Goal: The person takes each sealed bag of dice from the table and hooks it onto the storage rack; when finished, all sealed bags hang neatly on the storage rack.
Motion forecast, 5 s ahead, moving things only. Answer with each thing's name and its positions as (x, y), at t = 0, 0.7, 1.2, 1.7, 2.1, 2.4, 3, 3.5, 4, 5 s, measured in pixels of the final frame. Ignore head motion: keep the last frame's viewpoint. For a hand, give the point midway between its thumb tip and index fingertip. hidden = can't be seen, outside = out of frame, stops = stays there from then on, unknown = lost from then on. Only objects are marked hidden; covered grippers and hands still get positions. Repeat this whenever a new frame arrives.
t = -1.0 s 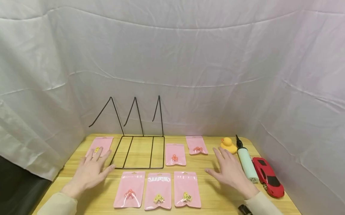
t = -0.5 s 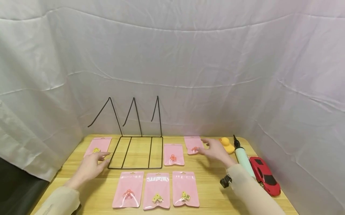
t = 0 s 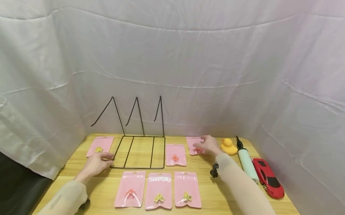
pink bag of red dice: (196, 146) (196, 146) (196, 146) (196, 145) (194, 144) (192, 144) (188, 146) (181, 146) (172, 145) (156, 139)
right hand: (199, 142) (200, 145) (201, 144) (202, 142) (201, 141) (200, 141) (198, 144) (191, 145) (184, 144) (167, 139)

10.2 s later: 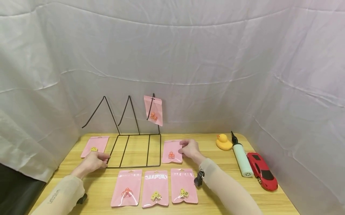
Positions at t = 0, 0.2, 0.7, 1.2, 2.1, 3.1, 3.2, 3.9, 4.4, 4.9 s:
pink bag of red dice: (172, 152) (173, 152) (174, 148) (178, 146) (177, 146) (169, 146) (168, 145) (159, 143) (151, 140) (150, 135)
right hand: (180, 149) (180, 148) (181, 143) (183, 141) (185, 141) (180, 141) (179, 142) (170, 140) (163, 136) (161, 132)

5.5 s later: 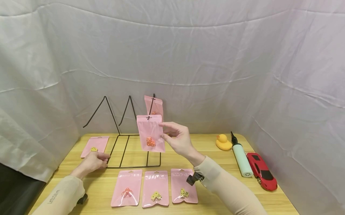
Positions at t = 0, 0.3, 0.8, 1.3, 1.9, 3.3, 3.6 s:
pink bag of red dice: (151, 134) (152, 132) (152, 128) (153, 125) (153, 119) (154, 114) (152, 113)
right hand: (161, 130) (161, 128) (161, 126) (162, 122) (161, 115) (164, 115) (168, 117)

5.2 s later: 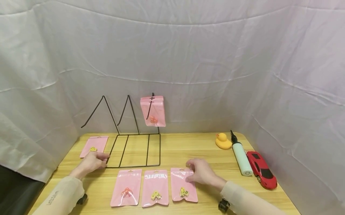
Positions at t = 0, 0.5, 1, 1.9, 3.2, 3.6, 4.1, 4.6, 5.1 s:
pink bag of yellow dice: (184, 185) (184, 186) (185, 188) (184, 173) (163, 154) (159, 153) (150, 148) (137, 146) (127, 144)
right hand: (187, 173) (189, 178) (190, 175) (191, 167) (169, 145) (162, 141) (155, 137) (143, 135) (134, 133)

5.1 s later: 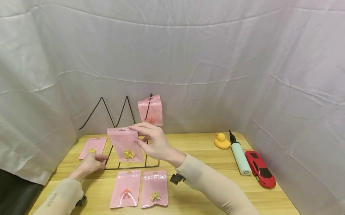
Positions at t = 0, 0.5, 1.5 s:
pink bag of yellow dice: (126, 145) (121, 142) (123, 127)
right hand: (132, 134) (127, 131) (130, 118)

